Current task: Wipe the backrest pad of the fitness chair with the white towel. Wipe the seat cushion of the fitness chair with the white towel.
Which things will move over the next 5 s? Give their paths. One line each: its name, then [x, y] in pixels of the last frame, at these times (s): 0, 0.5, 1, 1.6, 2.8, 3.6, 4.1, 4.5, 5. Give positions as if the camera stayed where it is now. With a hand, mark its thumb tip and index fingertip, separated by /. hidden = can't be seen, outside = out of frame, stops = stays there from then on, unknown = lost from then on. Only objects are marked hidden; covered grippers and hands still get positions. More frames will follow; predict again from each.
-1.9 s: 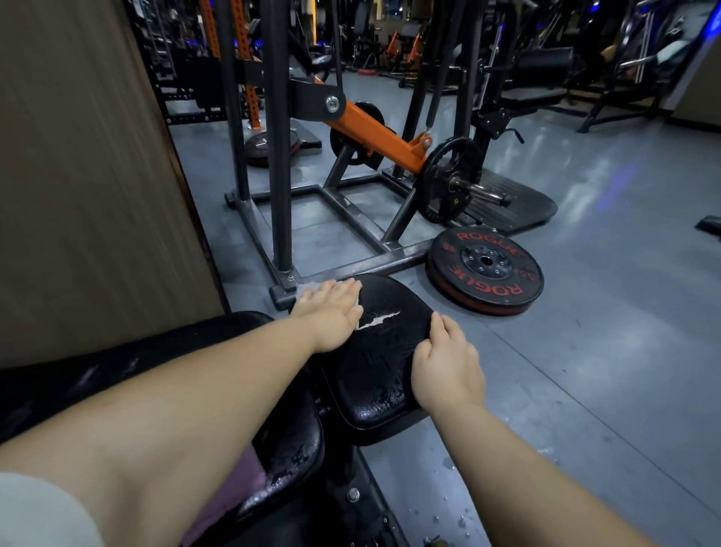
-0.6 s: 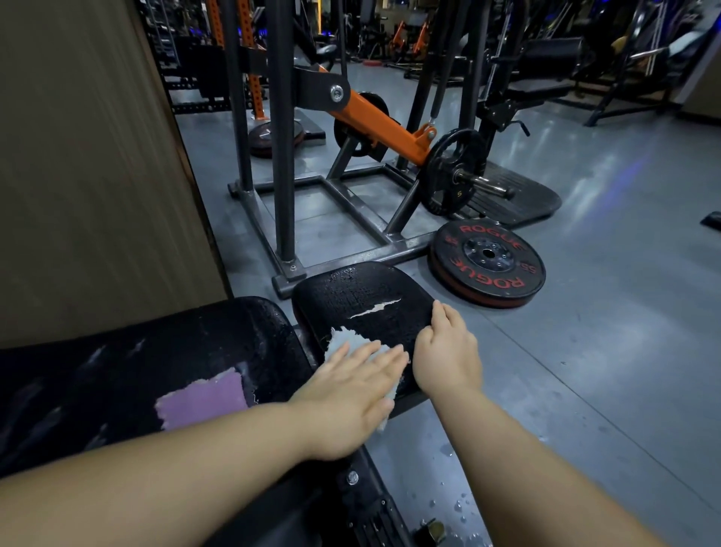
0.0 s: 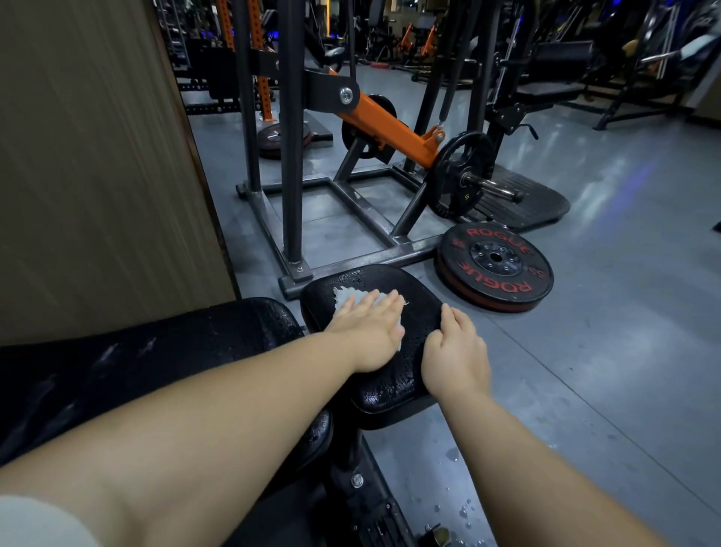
white towel: [358, 300] [376, 356] [369, 368] [338, 376] [163, 335] [281, 425] [282, 422] [288, 391] [280, 340]
purple cloth: [335, 408] [335, 408] [335, 408] [335, 408] [384, 338] [379, 336] stops
left hand: [398, 320]/[401, 292] [406, 424]/[424, 344] [376, 419]/[422, 366] [331, 343]/[342, 365] [141, 307]/[154, 310] [228, 464]/[219, 389] [234, 466]/[224, 391] [237, 466]/[226, 390] [218, 482]/[228, 387]
right hand: [446, 329]/[447, 301] [446, 329]/[446, 300] [446, 328]/[445, 300] [434, 330]/[440, 301] [374, 336]/[399, 321] [309, 450]/[297, 436] [283, 423]/[297, 378] [292, 388]/[302, 348] [290, 347]/[289, 324]

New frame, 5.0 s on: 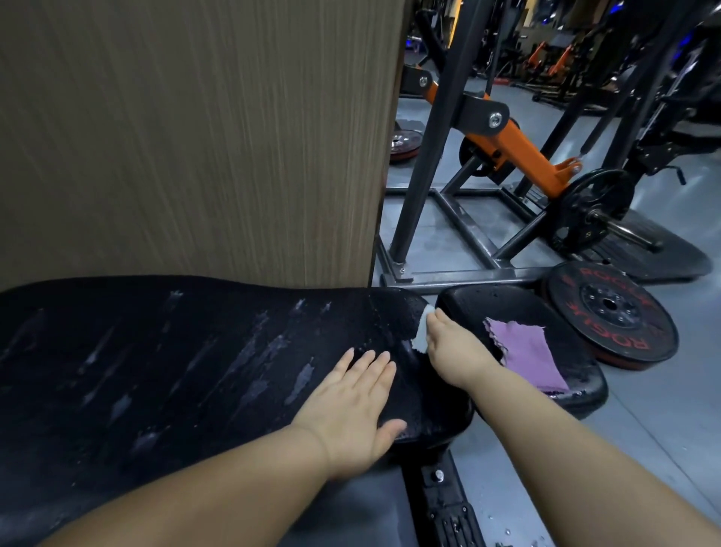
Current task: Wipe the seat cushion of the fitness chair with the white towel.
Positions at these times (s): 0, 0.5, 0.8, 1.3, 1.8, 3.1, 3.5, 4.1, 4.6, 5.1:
white towel: [422, 329] [406, 302] [433, 345] [446, 384] [411, 304] [415, 319] [412, 310] [442, 405] [411, 329] [382, 298]
left hand: [404, 422]/[397, 355] [395, 399]/[393, 351] [395, 400]/[391, 351] [395, 401]/[390, 351] [396, 400]/[393, 349] [395, 399]/[392, 348] [396, 400]/[393, 349] [390, 399]/[383, 349] [383, 398]/[383, 349] [380, 397]/[382, 350]
right hand: [433, 337]/[430, 318] [417, 301]/[412, 288] [444, 350]/[442, 352] [457, 390]/[451, 369] [422, 307]/[422, 297] [426, 327]/[427, 302] [423, 312]/[424, 291] [433, 425]/[427, 375] [400, 336]/[396, 307] [385, 297]/[384, 276]

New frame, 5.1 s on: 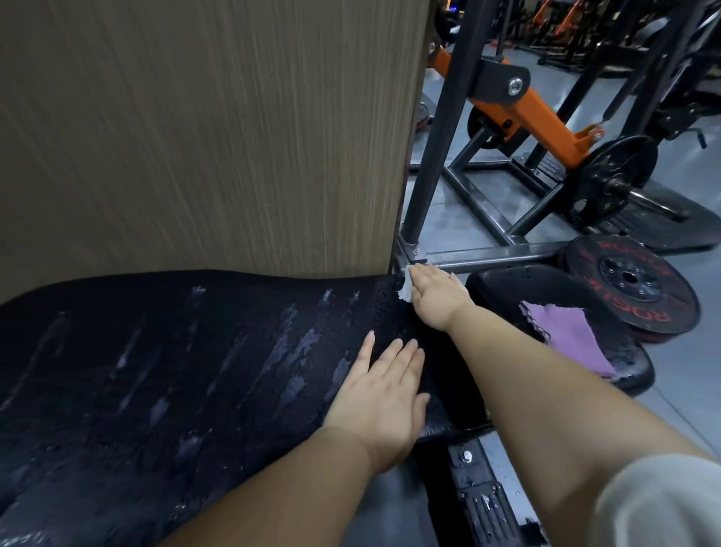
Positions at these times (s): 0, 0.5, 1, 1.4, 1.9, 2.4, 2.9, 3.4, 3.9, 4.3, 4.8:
white towel: [410, 284] [468, 385] [429, 305] [404, 284] [468, 378] [441, 383] [423, 377] [410, 347] [411, 284] [404, 291] [401, 396]
left hand: [425, 391]/[419, 340] [427, 392]/[421, 338] [427, 391]/[420, 338] [427, 391]/[421, 337] [427, 387]/[419, 338] [434, 381]/[429, 322] [448, 395]/[435, 343] [427, 361]/[419, 318] [410, 282]/[402, 260] [411, 298]/[409, 269] [421, 427]/[424, 369]
right hand: [414, 284]/[410, 262] [465, 421]/[446, 378] [426, 315]/[414, 284] [413, 281]/[406, 262] [467, 410]/[448, 356] [456, 369]/[423, 336] [461, 338]/[452, 318] stops

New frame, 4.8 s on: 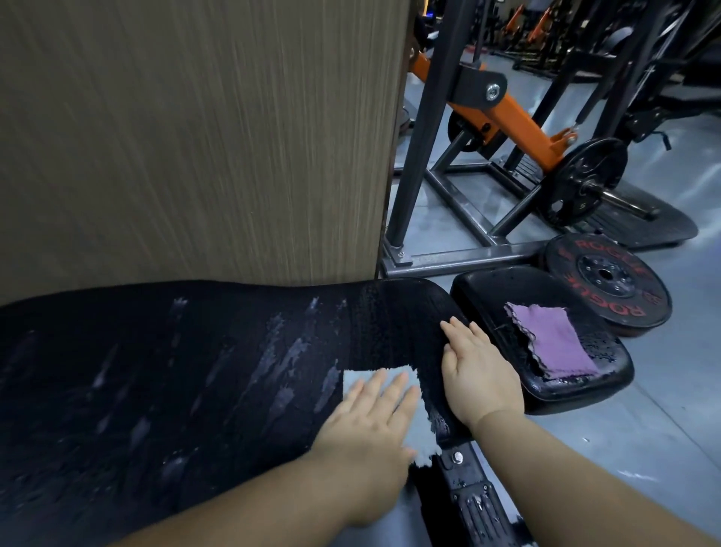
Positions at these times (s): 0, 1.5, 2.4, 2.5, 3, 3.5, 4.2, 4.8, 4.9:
white towel: [392, 404] [396, 342] [363, 383] [360, 368] [354, 306] [352, 291] [344, 426] [333, 318] [332, 305]
left hand: [413, 434]/[415, 375] [426, 359]/[419, 319] [391, 397]/[387, 352] [385, 379]/[381, 338] [368, 312]/[365, 284] [364, 293]/[358, 269] [374, 452]/[373, 391] [353, 323]/[347, 294] [350, 307]/[343, 282]
right hand: [451, 343]/[441, 318] [451, 344]/[443, 318] [410, 354]/[422, 323] [410, 353]/[422, 323] [402, 360]/[398, 320] [402, 356]/[398, 324] stops

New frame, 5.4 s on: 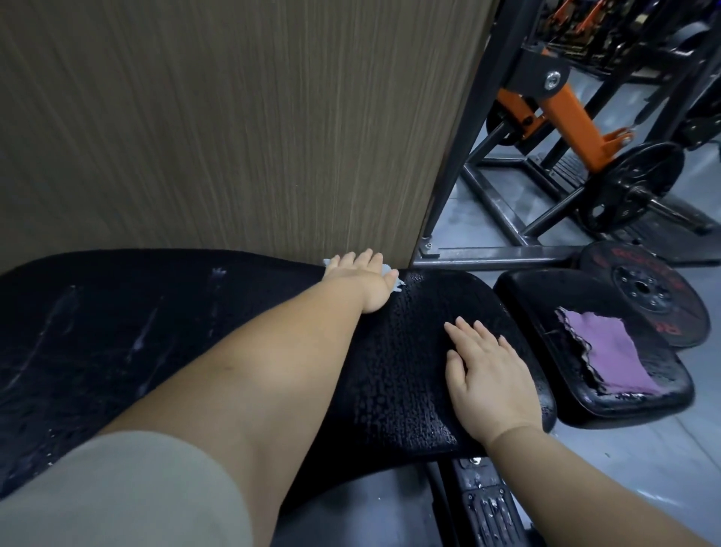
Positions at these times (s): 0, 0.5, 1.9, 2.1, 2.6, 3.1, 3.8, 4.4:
white towel: [377, 274] [375, 331] [336, 326] [338, 297] [348, 271] [336, 327] [328, 331] [328, 270]
left hand: [390, 270]/[375, 252] [408, 350]/[394, 310] [359, 334]/[356, 303] [359, 302]/[353, 277] [356, 268]/[349, 251] [368, 346]/[361, 307] [354, 346]/[356, 310] [350, 274]/[343, 253]
right hand: [456, 354]/[445, 322] [453, 350]/[446, 320] [404, 365]/[402, 328] [402, 366]/[401, 328] [398, 372]/[399, 333] stops

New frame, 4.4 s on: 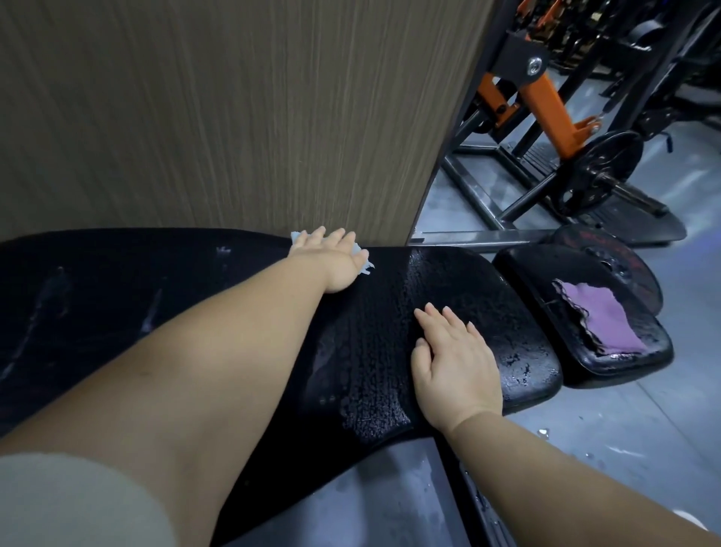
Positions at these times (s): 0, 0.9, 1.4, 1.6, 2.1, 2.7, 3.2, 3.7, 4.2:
white towel: [336, 248] [340, 428] [317, 368] [309, 318] [308, 259] [312, 286] [327, 381] [329, 301] [326, 250]
left hand: [360, 250]/[349, 231] [384, 474]/[382, 396] [357, 385]/[352, 336] [344, 329]/[337, 294] [338, 264]/[327, 242] [348, 297]/[333, 266] [364, 402]/[359, 347] [361, 311]/[354, 279] [352, 250]/[340, 233]

